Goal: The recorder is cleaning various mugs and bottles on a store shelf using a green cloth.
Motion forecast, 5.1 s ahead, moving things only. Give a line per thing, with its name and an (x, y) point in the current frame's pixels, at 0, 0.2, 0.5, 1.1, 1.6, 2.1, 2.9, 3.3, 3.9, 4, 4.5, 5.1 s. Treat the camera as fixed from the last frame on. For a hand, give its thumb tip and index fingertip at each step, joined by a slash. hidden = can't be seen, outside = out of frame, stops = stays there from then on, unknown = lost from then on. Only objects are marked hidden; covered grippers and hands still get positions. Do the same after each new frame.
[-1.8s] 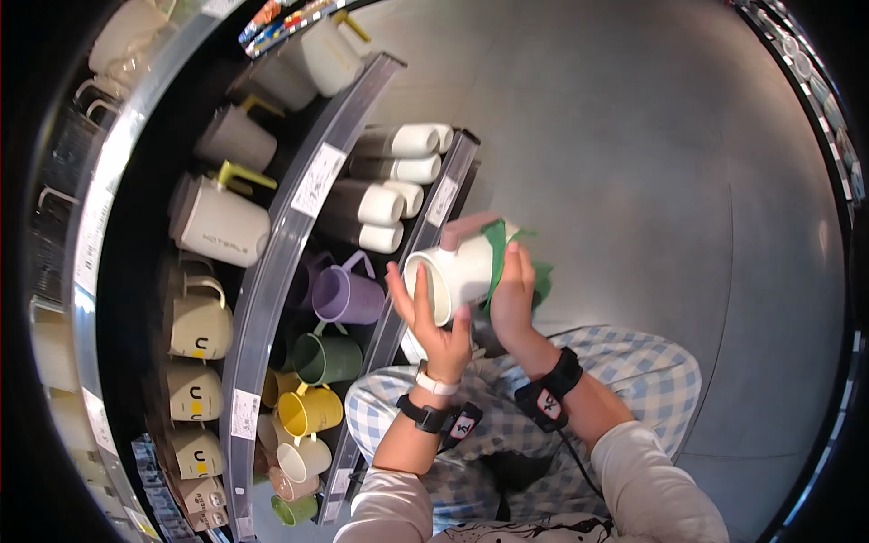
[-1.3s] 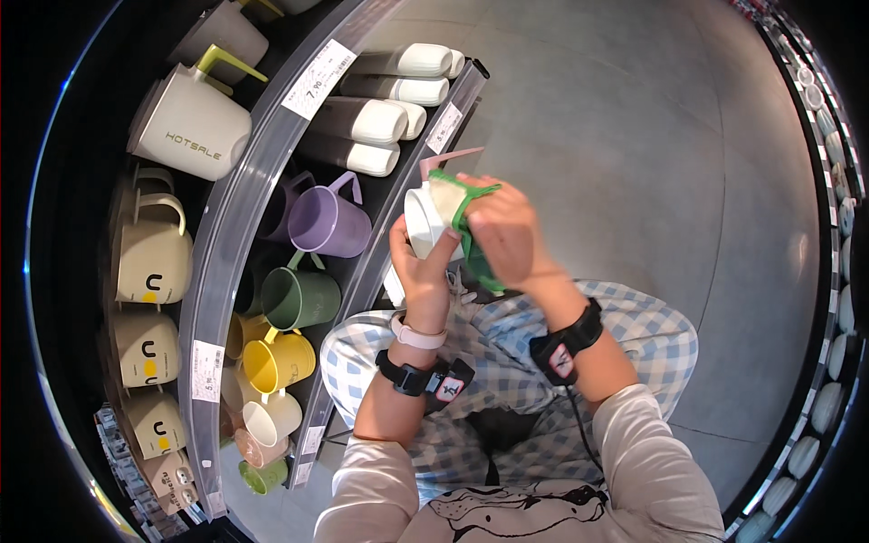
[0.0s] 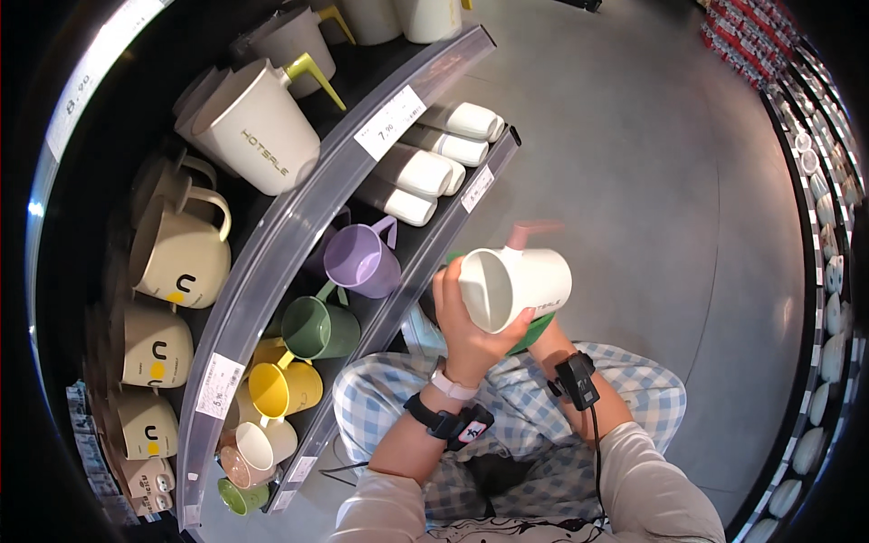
white mug with pink handle: (516, 285) (502, 272) (520, 264) (486, 270) (502, 278) (503, 278) (537, 265) (507, 269) (532, 274) (539, 283) (524, 317) (515, 299)
green cloth: (534, 333) (522, 333) (547, 313) (505, 276) (541, 288) (524, 338) (527, 331) (522, 321) (567, 302) (584, 285) (552, 308) (536, 324)
left hand: (526, 305)/(471, 256) (519, 298)/(457, 261) (529, 310)/(470, 268) (492, 311)/(445, 280) (510, 329)/(451, 263) (491, 298)/(480, 257) (547, 306)/(475, 262) (498, 295)/(481, 266) (533, 313)/(484, 260) (532, 325)/(495, 270) (531, 346)/(517, 291) (524, 321)/(497, 266)
right hand: (511, 266)/(490, 256) (523, 273)/(494, 260) (555, 264)/(537, 253) (476, 319)/(464, 304) (547, 257)/(538, 229) (532, 257)/(494, 241) (567, 253)/(533, 240) (550, 252)/(502, 239) (588, 259)/(562, 236) (609, 262)/(587, 238) (568, 280)/(546, 270) (553, 271)/(523, 270)

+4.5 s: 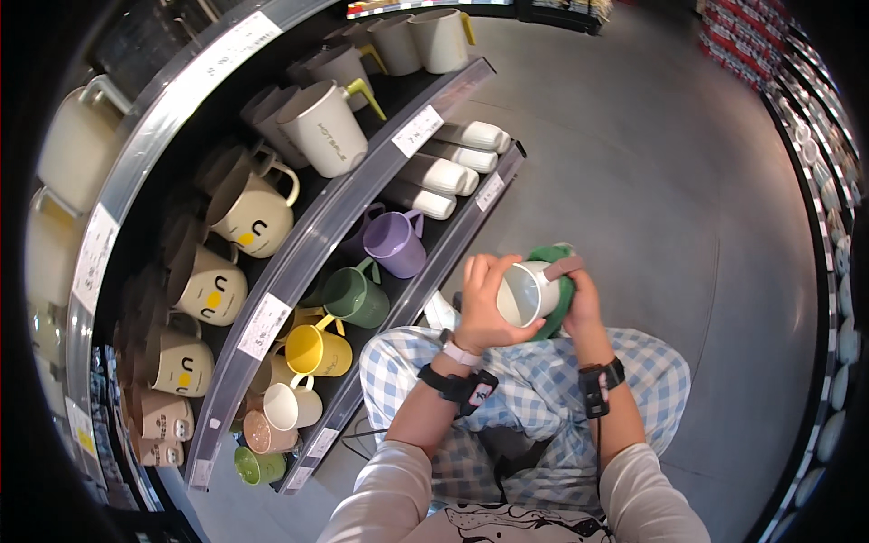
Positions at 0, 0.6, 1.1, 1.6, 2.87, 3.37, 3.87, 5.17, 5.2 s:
green cloth: (557, 288) (545, 307) (545, 306) (545, 307) (544, 307) (544, 307) (544, 307) stops
left hand: (536, 313)/(520, 259) (531, 294)/(506, 246) (530, 289)/(504, 244) (532, 290)/(503, 245) (531, 288)/(502, 244) (527, 287)/(501, 243) (528, 286)/(500, 244) (525, 277)/(497, 259) (525, 277)/(496, 259)
right hand: (569, 262)/(550, 255) (558, 258)/(532, 259) (557, 258)/(534, 259) (558, 258)/(534, 257) (556, 257)/(534, 258) (557, 258)/(533, 258) (556, 258)/(533, 258) (556, 268)/(547, 268) (555, 268)/(546, 269)

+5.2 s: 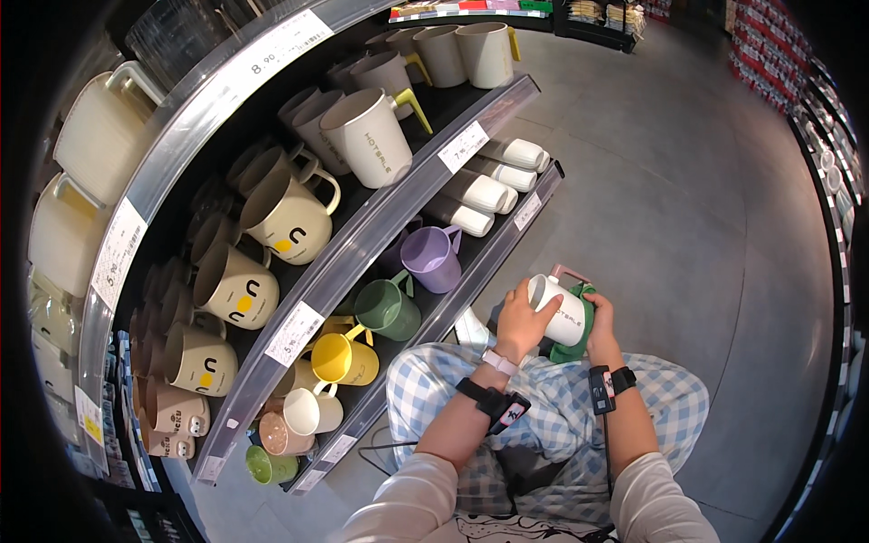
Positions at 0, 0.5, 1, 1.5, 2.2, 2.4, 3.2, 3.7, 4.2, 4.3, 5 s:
white mug with pink handle: (557, 310) (557, 309) (556, 309) (556, 309) (556, 309) (556, 309) outside (474, 75) (447, 76) (443, 80) (430, 90)
green cloth: (577, 334) (577, 334) (576, 335) (576, 335) (575, 335) (575, 334) (568, 314) (566, 311) (555, 307) (557, 305) (544, 297)
left hand: (558, 299)/(530, 279) (556, 297)/(528, 279) (557, 297)/(529, 278) (556, 298)/(526, 278) (555, 297)/(526, 280) (555, 297)/(527, 279) outside (476, 114)/(491, 34) (465, 73)/(430, 46) (461, 68)/(422, 48) (535, 293)/(531, 261)
right hand: (586, 291)/(577, 291) (587, 292)/(574, 291) (587, 292)/(578, 291) (587, 292)/(576, 291) (586, 293)/(577, 292) (586, 292)/(577, 292) (592, 289)/(578, 284) (590, 287)/(578, 282) (576, 284)/(561, 284) (578, 283)/(563, 281) (559, 279)/(536, 259)

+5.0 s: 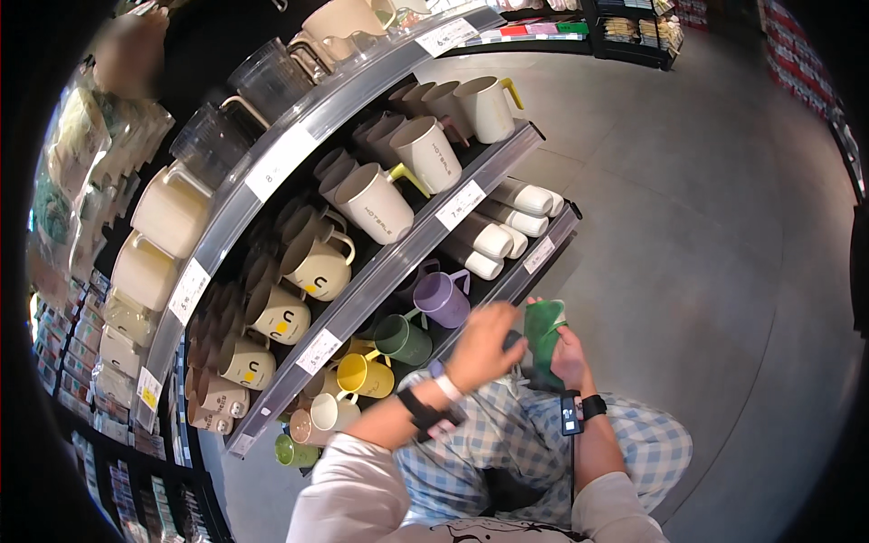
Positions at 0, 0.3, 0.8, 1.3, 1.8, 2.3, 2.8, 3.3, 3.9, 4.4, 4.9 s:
white mug with lime-green handle: (375, 204) (375, 204) (375, 204) (375, 204) (375, 204) (387, 200) (376, 204) (457, 377) (461, 419) (472, 434) (460, 396)
green cloth: (542, 337) (536, 332) (528, 347) (550, 336) (581, 332) (573, 334) (561, 349) (547, 381) (516, 412) (530, 437) (517, 429)
left hand: (518, 336)/(514, 308) (541, 361)/(531, 346) (517, 309)/(515, 315) (565, 375)/(558, 374) (449, 288)/(433, 262) (407, 175)/(363, 146) (393, 190)/(349, 165) (410, 384)/(412, 359) (487, 425)/(433, 401) (461, 454)/(424, 400) (460, 427)/(404, 393)
right hand: (556, 321)/(539, 301) (549, 322)/(537, 298) (522, 343)/(521, 300) (559, 352)/(556, 343) (567, 316)/(566, 308) (556, 311)/(557, 309) (536, 331)/(540, 327) (513, 378)/(511, 364) (475, 416)/(481, 389) (479, 422)/(480, 389) (478, 418)/(484, 382)

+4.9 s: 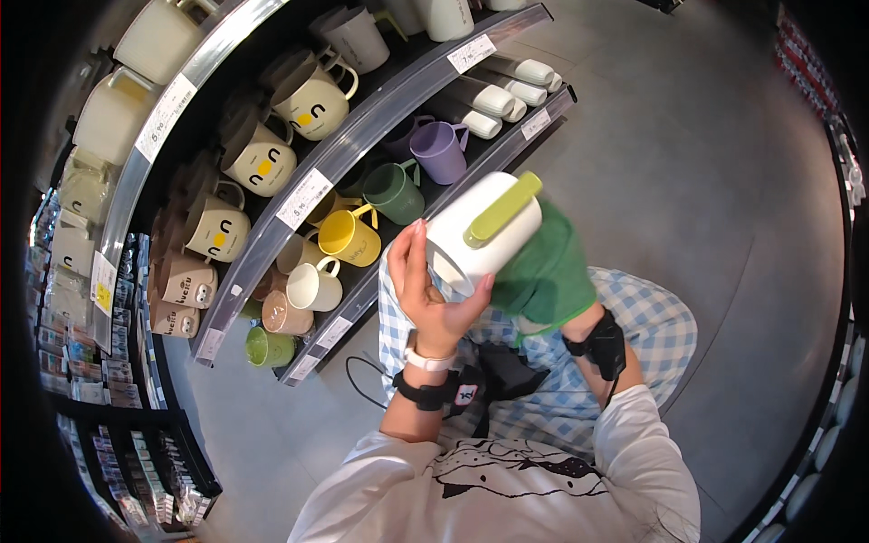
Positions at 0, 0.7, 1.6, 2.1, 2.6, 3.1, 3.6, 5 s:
white mug with lime-green handle: (482, 231) (486, 301) (434, 269) (466, 281) (415, 254) (471, 263) (496, 307) (458, 297)
green cloth: (546, 271) (546, 290) (474, 287) (546, 293) (497, 298) (532, 303) (545, 269) (519, 278)
left hand: (480, 271)/(420, 222) (454, 282)/(458, 249) (442, 290)/(388, 229) (477, 303)/(423, 229) (468, 268)/(360, 242) (501, 294)/(430, 223) (507, 348)/(498, 258) (474, 339)/(456, 255)
right hand: (501, 259)/(508, 217) (528, 291)/(515, 266) (455, 291)/(442, 259) (504, 301)/(496, 258) (458, 286)/(448, 250) (480, 267)/(478, 234) (544, 270)/(531, 247) (496, 277)/(482, 270)

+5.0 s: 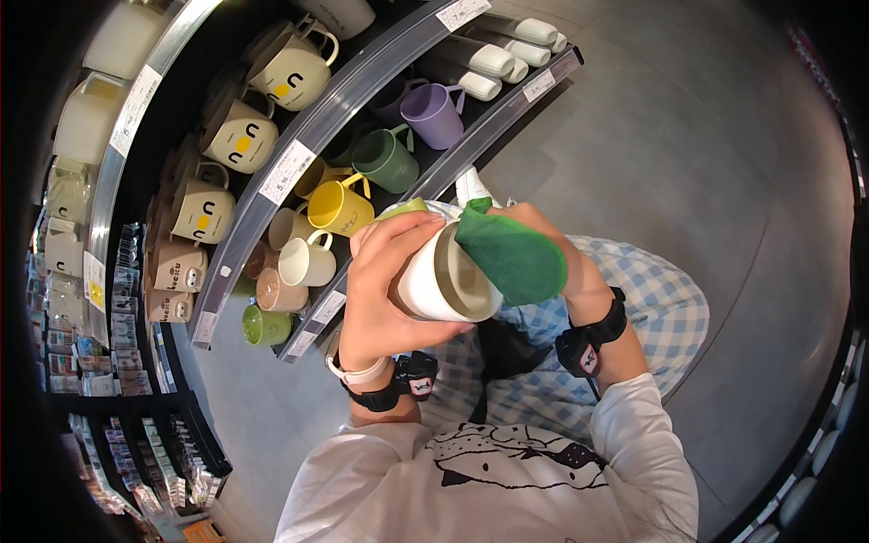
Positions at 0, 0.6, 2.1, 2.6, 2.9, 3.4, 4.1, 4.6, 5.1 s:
white mug with lime-green handle: (445, 274) (420, 245) (372, 17) (363, 2) stops
pale pink ribbed mug: hidden hidden hidden hidden hidden hidden outside (535, 211) (457, 199)
green cloth: (513, 252) (513, 250) (554, 162) (653, 187) (625, 177) (615, 173) (611, 156) (564, 241) (530, 240)
left hand: (463, 321)/(440, 228) (426, 311)/(350, 201) (374, 17)/outside outside unknown
right hand: (487, 252)/(472, 244) (489, 201)/(466, 187) (536, 137)/(530, 124) (633, 160)/(638, 156) (623, 160)/(625, 150) (612, 158)/(613, 148) (603, 139)/(601, 130) (545, 196)/(527, 184) (491, 220)/(492, 192)

